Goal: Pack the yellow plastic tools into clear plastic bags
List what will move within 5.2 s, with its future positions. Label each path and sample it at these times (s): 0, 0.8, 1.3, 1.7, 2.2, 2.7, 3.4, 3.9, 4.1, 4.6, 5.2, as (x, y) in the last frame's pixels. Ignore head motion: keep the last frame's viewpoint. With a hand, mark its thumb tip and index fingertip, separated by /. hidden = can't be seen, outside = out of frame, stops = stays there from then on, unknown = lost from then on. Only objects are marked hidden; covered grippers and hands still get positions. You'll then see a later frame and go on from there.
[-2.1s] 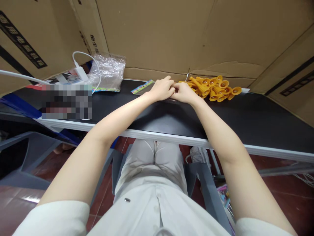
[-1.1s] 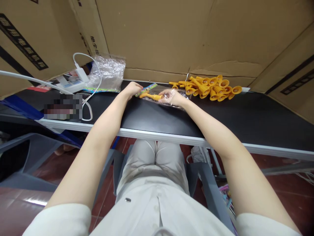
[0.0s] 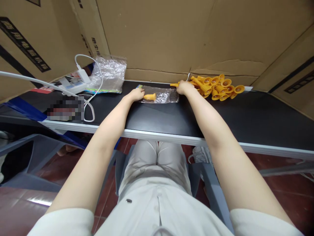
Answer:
yellow plastic tool: (148, 97) (146, 95) (149, 99) (148, 99) (148, 100) (147, 99) (145, 99) (145, 99) (145, 99) (151, 103) (151, 102)
yellow plastic tool: (180, 86) (181, 89) (158, 93) (154, 92) (154, 92) (152, 91) (149, 91) (150, 91) (150, 91) (156, 95) (155, 95)
yellow plastic tool: hidden hidden hidden hidden hidden hidden (188, 73) (180, 99) (179, 99) (173, 94) (164, 92)
right hand: (176, 91)/(178, 85) (184, 90)/(188, 88) (164, 98)/(165, 98) (159, 96)/(158, 93) (160, 106)/(154, 105) (182, 89)/(185, 87) (185, 69)/(186, 59) (172, 97)/(173, 91) (176, 103)/(182, 99) (172, 97)/(175, 95) (170, 95)/(168, 90)

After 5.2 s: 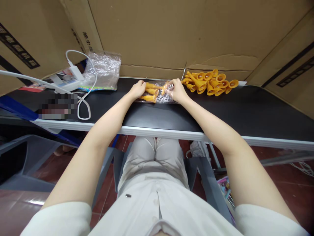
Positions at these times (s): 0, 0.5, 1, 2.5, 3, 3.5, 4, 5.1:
yellow plastic tool: hidden hidden (189, 80) (161, 93) (159, 93) (159, 93) (154, 92) hidden
right hand: (166, 91)/(164, 87) (171, 85)/(168, 83) (193, 78)/(189, 79) (167, 94)/(163, 88) (164, 93)/(160, 87) (161, 93)/(160, 88) (157, 94)/(157, 89) (190, 72)/(191, 70)

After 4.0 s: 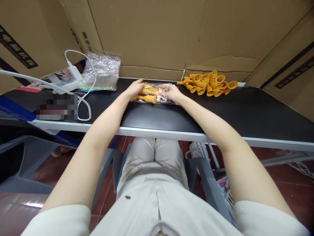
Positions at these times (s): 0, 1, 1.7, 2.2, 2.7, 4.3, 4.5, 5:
clear plastic bag with colorful header: (153, 93) hidden (155, 92) (155, 92) (156, 93) (165, 101) stops
yellow plastic tool: hidden (195, 74) (179, 97) (168, 92) (158, 92) hidden hidden hidden
right hand: (157, 95)/(156, 90) (189, 73)/(191, 71) (172, 99)/(172, 92) (171, 97)/(174, 95) (165, 96)/(167, 93) (173, 85)/(175, 81) (173, 86)/(176, 85) (175, 88)/(176, 85)

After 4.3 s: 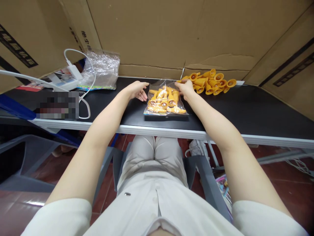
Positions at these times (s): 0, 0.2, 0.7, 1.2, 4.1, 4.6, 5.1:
clear plastic bag with colorful header: (165, 100) (165, 100) (163, 100) (163, 101) hidden (247, 89) (247, 89)
left hand: (149, 84)/(148, 89) (151, 86)/(148, 89) (148, 86)/(147, 83) (145, 90)/(147, 86) (147, 90)/(151, 90) (125, 88)/(117, 77) (119, 81)/(113, 80)
right hand: (172, 83)/(175, 80) (172, 85)/(175, 84) (174, 86)/(175, 84) (174, 90)/(176, 87) unknown

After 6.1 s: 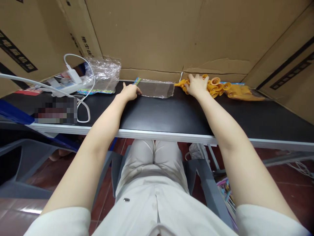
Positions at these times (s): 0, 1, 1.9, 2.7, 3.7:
clear plastic bag with colorful header: (153, 89) (143, 90) (143, 89) (154, 93) (160, 95)
yellow plastic tool: (185, 84) (170, 92) (167, 93) (156, 95) (152, 97)
left hand: (134, 96)/(142, 95) (140, 89)/(137, 86) (156, 95)/(156, 95) (133, 89)/(136, 87) (144, 93)/(145, 92)
right hand: (184, 83)/(187, 77) (174, 95)/(174, 88) (169, 97)/(171, 94) (162, 100)/(161, 94) (160, 101)/(155, 95)

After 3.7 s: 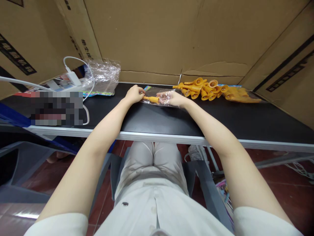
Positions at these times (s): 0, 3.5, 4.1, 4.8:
left hand: (143, 95)/(144, 94) (143, 97)/(149, 92) (143, 96)/(149, 93) (137, 99)/(143, 93)
right hand: (159, 103)/(154, 97) (157, 108)/(157, 104) (165, 102)/(158, 98) (184, 85)/(180, 86)

